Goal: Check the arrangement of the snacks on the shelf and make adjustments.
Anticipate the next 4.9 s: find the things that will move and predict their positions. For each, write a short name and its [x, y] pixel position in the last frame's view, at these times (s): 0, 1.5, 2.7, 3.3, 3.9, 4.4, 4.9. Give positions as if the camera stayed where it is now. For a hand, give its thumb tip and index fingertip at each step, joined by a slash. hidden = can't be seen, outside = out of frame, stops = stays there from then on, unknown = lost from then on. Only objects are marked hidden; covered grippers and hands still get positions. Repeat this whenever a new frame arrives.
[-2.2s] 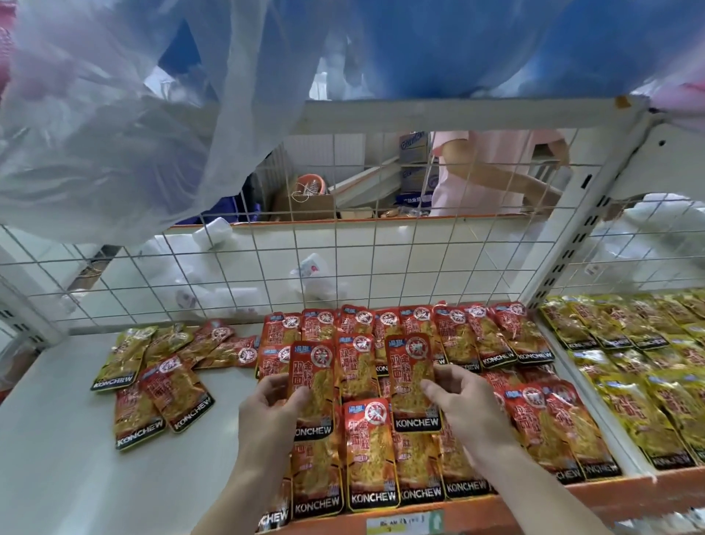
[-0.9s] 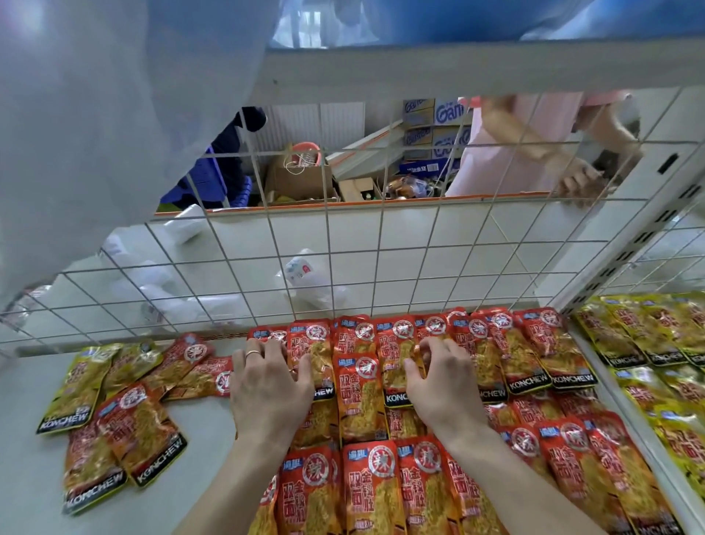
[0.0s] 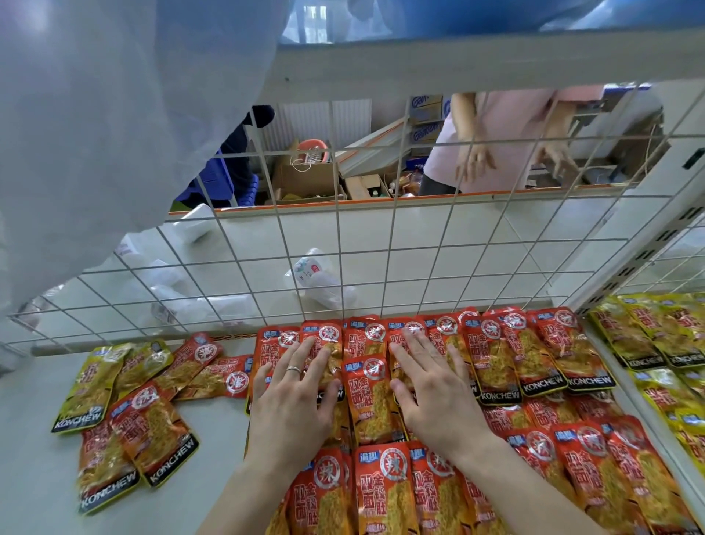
left hand: [337, 382]/[327, 354] [436, 496]/[425, 397] unknown
right hand: [391, 374]/[393, 329] outside/[561, 434] unknown

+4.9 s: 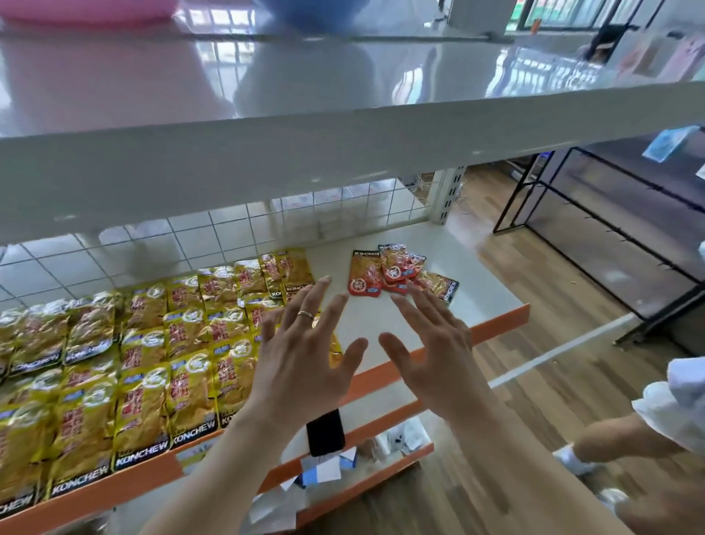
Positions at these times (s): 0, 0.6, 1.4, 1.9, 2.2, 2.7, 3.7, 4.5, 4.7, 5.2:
red KONCHEW snack packet: [365, 272] [365, 272] [365, 293] [365, 299] [364, 301] [378, 313] [206, 467] outside hidden hidden
red KONCHEW snack packet: [436, 286] [436, 286] [436, 300] [427, 285] [440, 290] [456, 301] [321, 386] outside outside outside
left hand: [363, 339]/[346, 291] [406, 320]/[381, 292] [395, 318]/[385, 312] [380, 327]/[389, 309] [391, 317]/[384, 285] [400, 308]/[395, 299] [221, 485]/[209, 453] unknown
right hand: [378, 330]/[392, 286] [420, 307]/[422, 277] [436, 309]/[448, 311] [428, 292]/[431, 275] [445, 284]/[444, 288] [462, 290]/[462, 288] [334, 391]/[323, 394] outside unknown

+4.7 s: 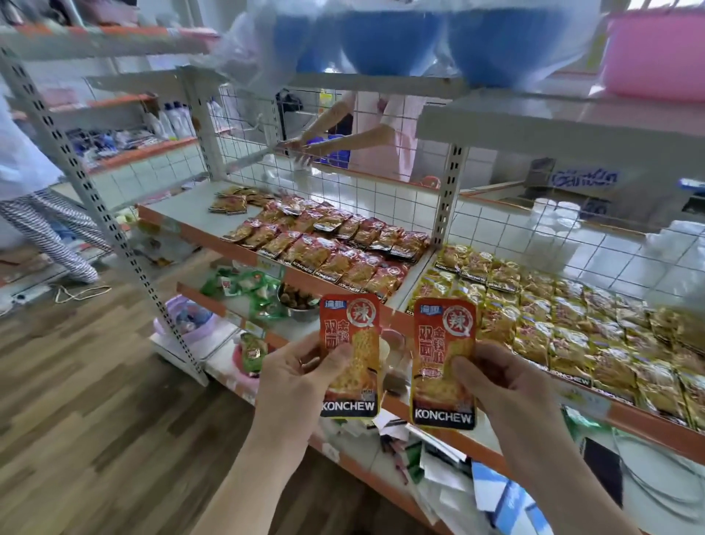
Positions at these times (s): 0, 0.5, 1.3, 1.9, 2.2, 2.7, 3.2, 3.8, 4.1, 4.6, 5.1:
red KONCHEW snack packet: [350, 355] [271, 256] [226, 206] [200, 194] [215, 199] [243, 206] [245, 206] [252, 216] [254, 213] [262, 225] [262, 224]
red KONCHEW snack packet: [444, 363] [338, 270] [271, 212] [224, 198] [240, 204] [275, 205] [269, 216] [276, 227] [276, 225] [284, 232] [284, 233]
left hand: [350, 345]/[355, 330] [285, 268]/[289, 252] [242, 221]/[247, 216] [217, 210]/[222, 206] [232, 217]/[233, 210] [253, 223]/[250, 213] [255, 221]/[254, 214] [263, 235]/[262, 223] [266, 232]/[264, 219] [270, 239]/[266, 230] [266, 238]/[267, 232]
right hand: [450, 362]/[451, 351] [356, 286]/[352, 280] [292, 234]/[293, 226] [255, 224]/[252, 217] [268, 231]/[266, 224] [293, 231]/[294, 221] [285, 239]/[290, 232] [292, 246]/[299, 241] [292, 243]/[302, 237] [298, 253]/[311, 246] [299, 255]/[312, 247]

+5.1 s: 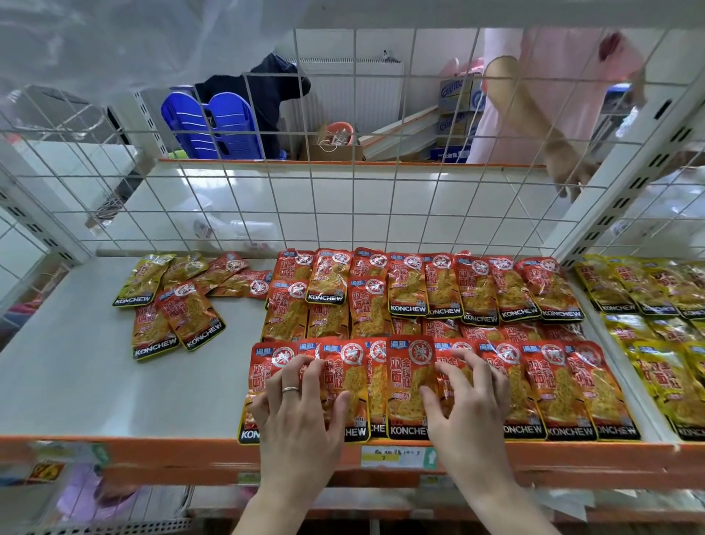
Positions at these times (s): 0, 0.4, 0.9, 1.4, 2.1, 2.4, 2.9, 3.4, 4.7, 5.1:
left hand: [346, 395]/[321, 368] [357, 414]/[346, 367] [359, 414]/[358, 371] [355, 411]/[355, 370] [356, 423]/[355, 373] [355, 427]/[354, 375] [354, 413]/[349, 377] [406, 400]/[413, 346] outside outside
right hand: [420, 394]/[434, 367] [414, 395]/[428, 359] [395, 413]/[406, 349] [401, 412]/[406, 352] [394, 413]/[408, 358] [399, 407]/[407, 359] [395, 415]/[408, 360] [461, 415]/[495, 356] outside outside

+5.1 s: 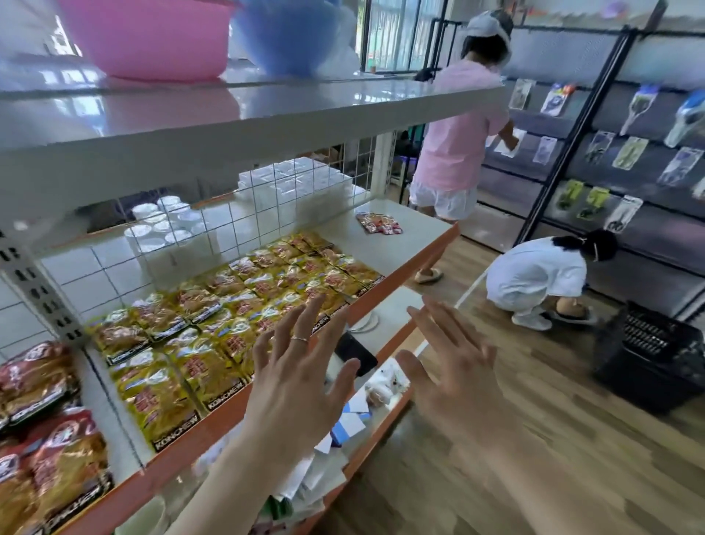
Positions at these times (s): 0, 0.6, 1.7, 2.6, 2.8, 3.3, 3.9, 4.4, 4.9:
red KONCHEW snack packet: [370, 223] [370, 223] [379, 211] [384, 224] [379, 215] [337, 273] outside outside hidden
red KONCHEW snack packet: [388, 225] [388, 225] [392, 218] [413, 227] [408, 213] [371, 251] [264, 463] outside outside
left hand: [354, 361]/[344, 312] [392, 248]/[382, 225] [385, 238]/[376, 221] [385, 227]/[379, 220] [378, 216]/[370, 209] [336, 270]/[321, 265] outside outside unknown
right hand: [402, 351]/[405, 305] [427, 228]/[429, 210] [400, 234]/[386, 220] [409, 224]/[408, 224] [406, 209]/[403, 209] [370, 251]/[365, 245] [256, 459]/[246, 446] outside outside

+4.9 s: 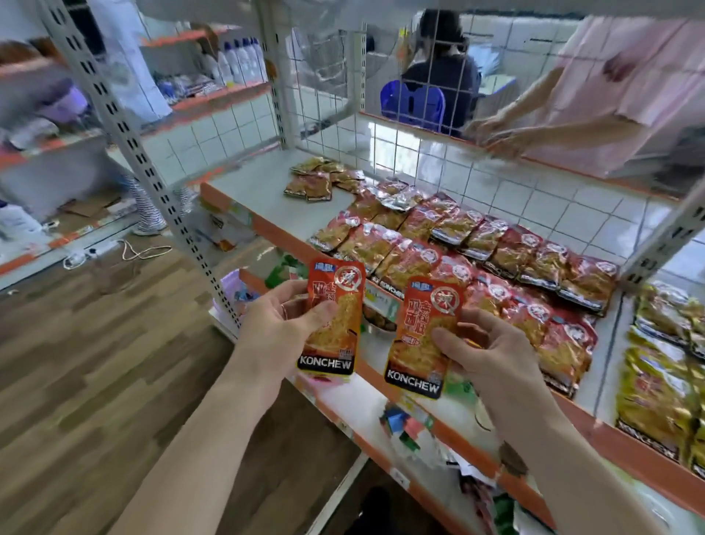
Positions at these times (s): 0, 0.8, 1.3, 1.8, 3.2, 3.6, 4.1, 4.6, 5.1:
red KONCHEW snack packet: [331, 317] [319, 220] [328, 211] [336, 219] [348, 233] stops
red KONCHEW snack packet: [424, 336] [389, 237] [361, 222] [357, 223] [392, 252] stops
left hand: [340, 303]/[329, 286] [327, 217]/[322, 209] [338, 209]/[336, 201] [343, 219]/[343, 212] [350, 227]/[342, 229] [350, 228]/[341, 222] [353, 230]/[344, 220] [355, 254]/[372, 231] [356, 264]/[372, 242]
right hand: [431, 329]/[440, 315] [400, 238]/[405, 226] [375, 227]/[383, 220] [374, 230]/[383, 221] [401, 260]/[422, 249] [401, 264]/[425, 249] [400, 267]/[417, 250] [367, 270]/[394, 241] [367, 265]/[390, 245]

